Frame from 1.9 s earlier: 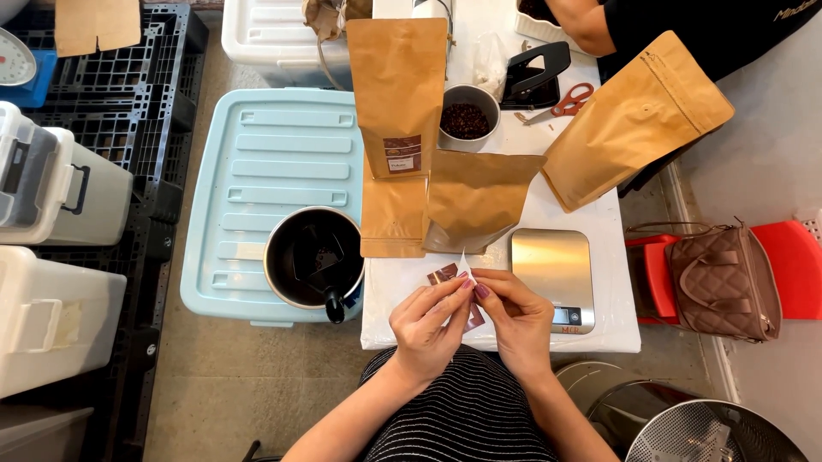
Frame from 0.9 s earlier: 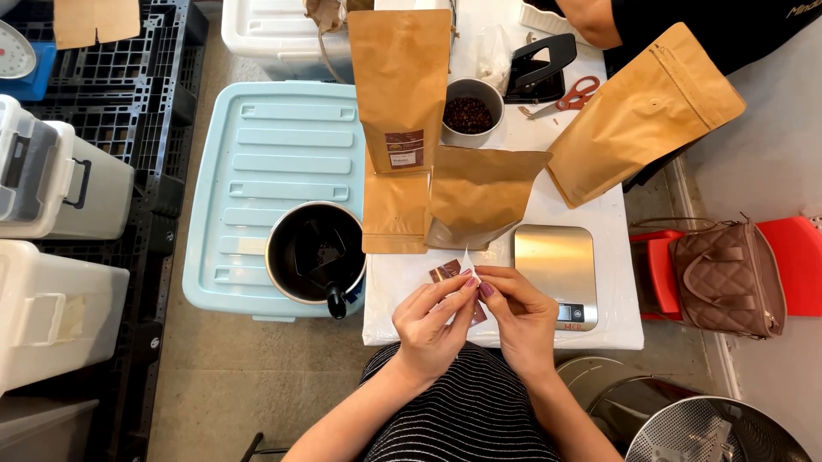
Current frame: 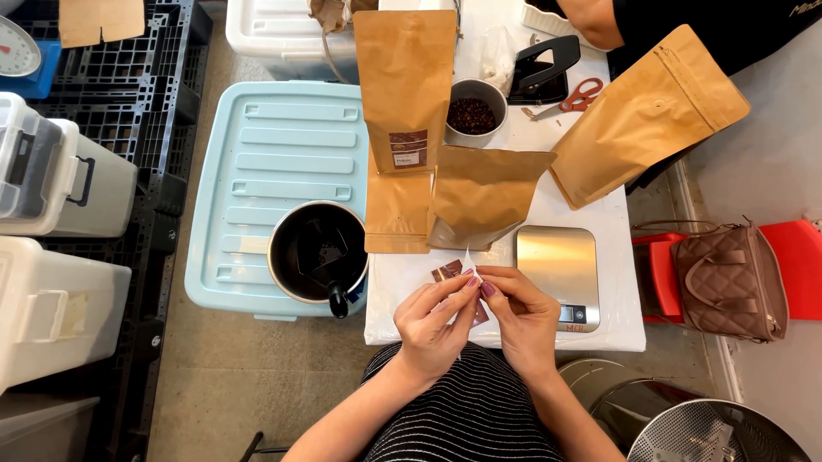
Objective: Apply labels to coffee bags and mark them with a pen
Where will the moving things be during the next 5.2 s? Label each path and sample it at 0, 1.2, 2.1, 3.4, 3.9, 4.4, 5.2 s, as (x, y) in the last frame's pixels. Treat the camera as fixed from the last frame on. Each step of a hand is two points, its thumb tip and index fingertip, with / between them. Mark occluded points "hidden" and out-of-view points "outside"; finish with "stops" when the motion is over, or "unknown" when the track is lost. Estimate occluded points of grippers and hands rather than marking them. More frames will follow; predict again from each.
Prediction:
maroon coffee label: (470, 278) (480, 278) (487, 263) (476, 307) (479, 326) (469, 321) (460, 306)
white label backing paper: (467, 264) (477, 267) hidden (459, 294) (468, 305) (473, 294) (463, 285)
left hand: (475, 289)/(477, 283) (483, 289)/(483, 285) (479, 287)/(478, 280) (456, 278)/(450, 285) (480, 297)/(469, 303) (463, 284)/(456, 292) (445, 273)/(443, 279)
right hand: (485, 286)/(476, 280) (492, 283)/(482, 283) (482, 283)/(481, 283) (485, 302)/(518, 256) (492, 324)/(519, 275) (488, 316)/(490, 284) (478, 305)/(481, 301)

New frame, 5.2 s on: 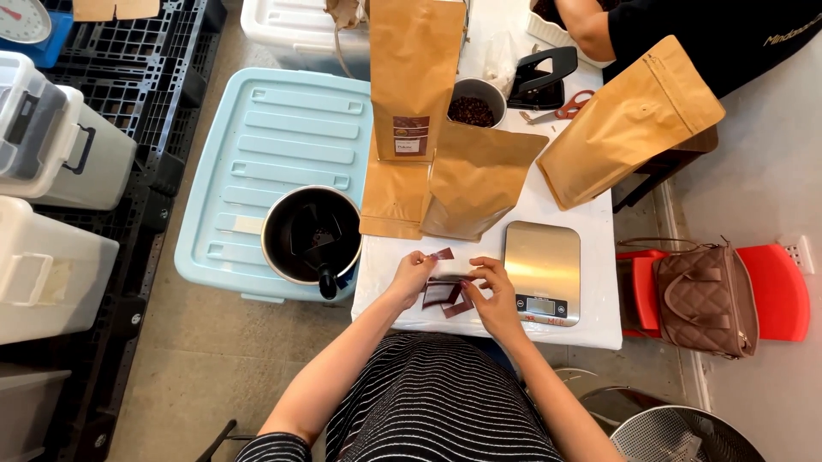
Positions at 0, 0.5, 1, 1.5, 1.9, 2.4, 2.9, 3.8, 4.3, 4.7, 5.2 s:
maroon coffee label: (446, 287) (517, 296) (498, 263) (489, 258) (489, 256) (503, 250) (492, 225) (480, 216) stops
white label backing paper: (450, 268) (437, 285) stops
left hand: (434, 259)/(431, 264) (423, 251)/(414, 254) (440, 193)/(431, 189) (439, 188)/(433, 195) (467, 177)/(455, 148) (471, 140)/(467, 146) (479, 116)/(473, 127) (485, 112)/(477, 122) stops
right hand: (462, 283)/(466, 279) (533, 288)/(529, 288) (511, 248)/(505, 248) (499, 246)/(497, 243) (499, 244)/(499, 242) (517, 235)/(517, 207) (505, 212)/(505, 208) (492, 201)/(502, 207) stops

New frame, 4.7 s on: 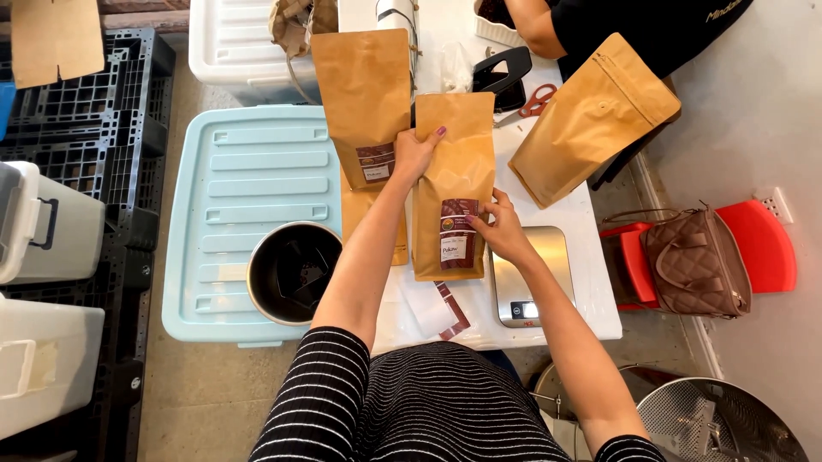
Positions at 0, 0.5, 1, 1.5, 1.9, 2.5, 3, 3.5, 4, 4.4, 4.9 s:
right hand: (467, 217)/(479, 222) (466, 216)/(478, 220) (466, 218)/(477, 220) (462, 218)/(477, 218) (464, 198)/(495, 199) (440, 207)/(496, 176) (432, 217)/(493, 181) (458, 212)/(489, 192) (452, 239)/(487, 207) (446, 266)/(486, 221) (453, 266)/(485, 221)

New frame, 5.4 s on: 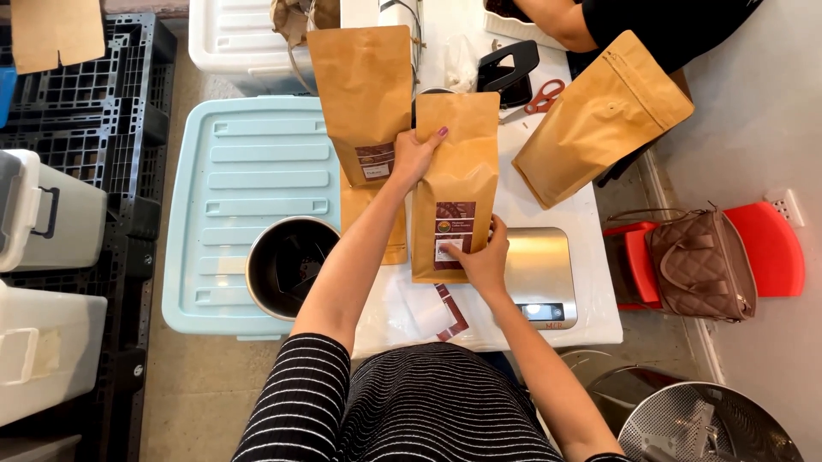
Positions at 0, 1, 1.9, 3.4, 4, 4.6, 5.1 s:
left hand: (449, 127)/(442, 137) (454, 131)/(445, 141) (451, 131)/(444, 141) (446, 133)/(440, 144) (445, 165)/(443, 175) (443, 179)/(440, 189) (442, 181)/(440, 192)
right hand: (441, 246)/(491, 214) (432, 222)/(496, 187) (461, 216)/(499, 192) (468, 206)/(498, 187) (488, 182)/(493, 165) (488, 188)/(489, 177) (490, 189)/(489, 179)

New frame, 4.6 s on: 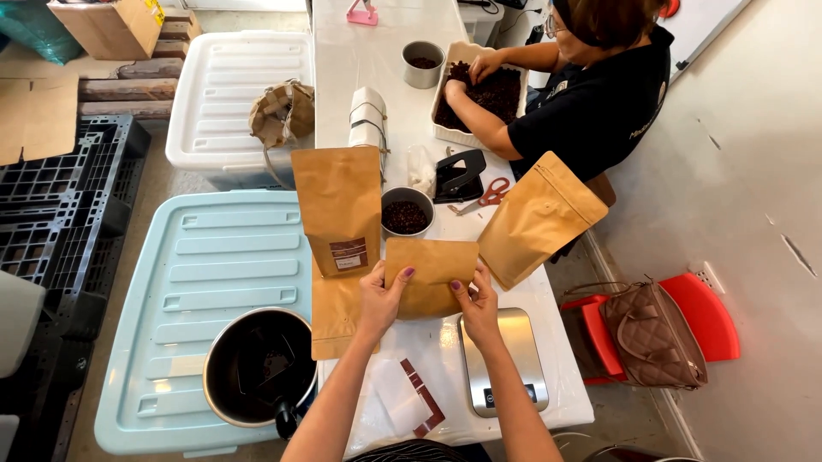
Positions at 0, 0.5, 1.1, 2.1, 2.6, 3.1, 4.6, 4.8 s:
left hand: (410, 272)/(408, 281) (409, 273)/(408, 283) (410, 273)/(406, 285) (403, 321)/(386, 312) (395, 322)/(384, 323) (397, 323)/(382, 320) (323, 203)/(306, 197) (326, 197)/(316, 190)
right hand: (452, 280)/(452, 269) (454, 280)/(452, 271) (454, 282)/(452, 273) (454, 271)/(452, 269) (454, 272)/(452, 273) (459, 268)/(460, 259) (464, 259)/(458, 259) (470, 260)/(464, 258)

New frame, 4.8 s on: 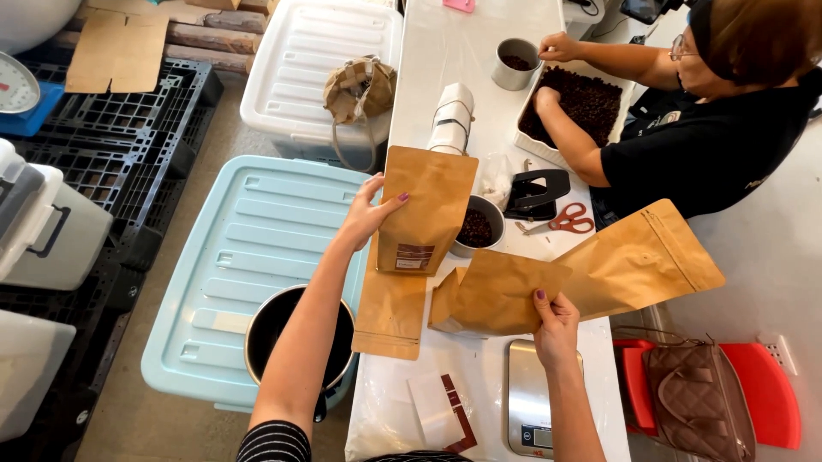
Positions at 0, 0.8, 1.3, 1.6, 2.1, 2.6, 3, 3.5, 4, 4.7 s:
kraft coffee bag: (501, 293) (509, 311) (522, 306) (471, 263) (425, 220) (418, 226) stops
kraft coffee bag: (424, 209) (430, 246) (421, 185) (423, 171) (425, 146) stops
kraft coffee bag with valve: (637, 261) (637, 261) (637, 261) (637, 261) (637, 261) (637, 261) (621, 249) (552, 297) (506, 310) (484, 319)
left hand: (408, 195)/(397, 184) (410, 232)/(415, 241) (397, 163)/(402, 168) (407, 148)/(406, 155) (396, 144)/(400, 140) (354, 192)/(349, 175) (423, 312)/(432, 311) (516, 366)/(501, 317) (484, 336)/(482, 311) (458, 296)/(463, 296)
right hand: (541, 288)/(535, 285) (551, 307)/(541, 299) (570, 305)/(563, 294) (516, 254)/(513, 256) (455, 209)/(450, 209) (676, 282)/(730, 293) (666, 245)/(666, 239) (598, 253)/(600, 264) (482, 325)/(502, 282) (518, 307)/(514, 299)

